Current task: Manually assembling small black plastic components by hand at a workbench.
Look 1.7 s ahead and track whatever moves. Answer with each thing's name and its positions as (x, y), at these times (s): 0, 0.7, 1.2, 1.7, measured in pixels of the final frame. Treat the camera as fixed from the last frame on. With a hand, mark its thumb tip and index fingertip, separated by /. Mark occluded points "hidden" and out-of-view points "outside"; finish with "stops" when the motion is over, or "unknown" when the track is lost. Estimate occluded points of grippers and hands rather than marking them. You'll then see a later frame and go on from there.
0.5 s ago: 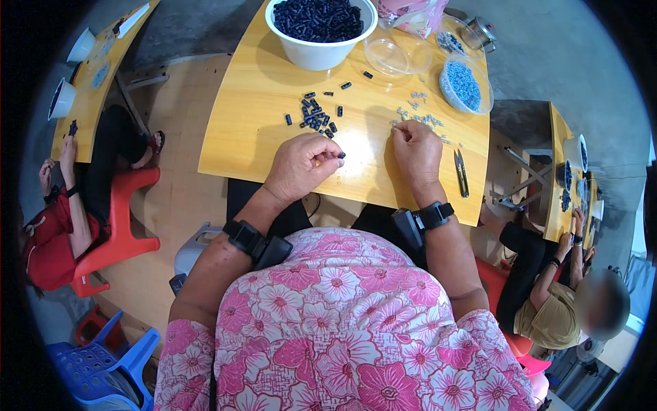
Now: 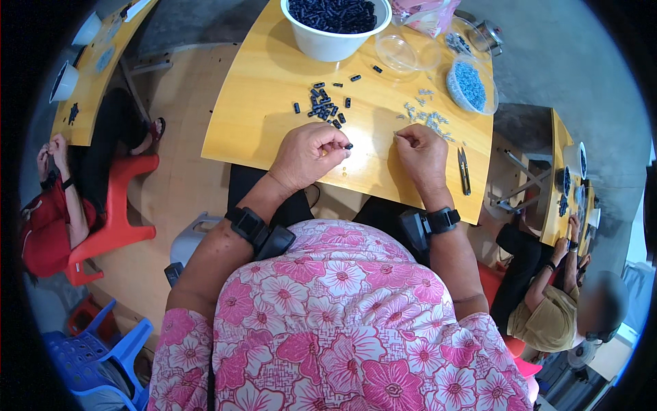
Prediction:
right hand: (402, 138)/(403, 136) (393, 133)/(390, 129) (374, 136)/(370, 131) (358, 143)/(355, 137)

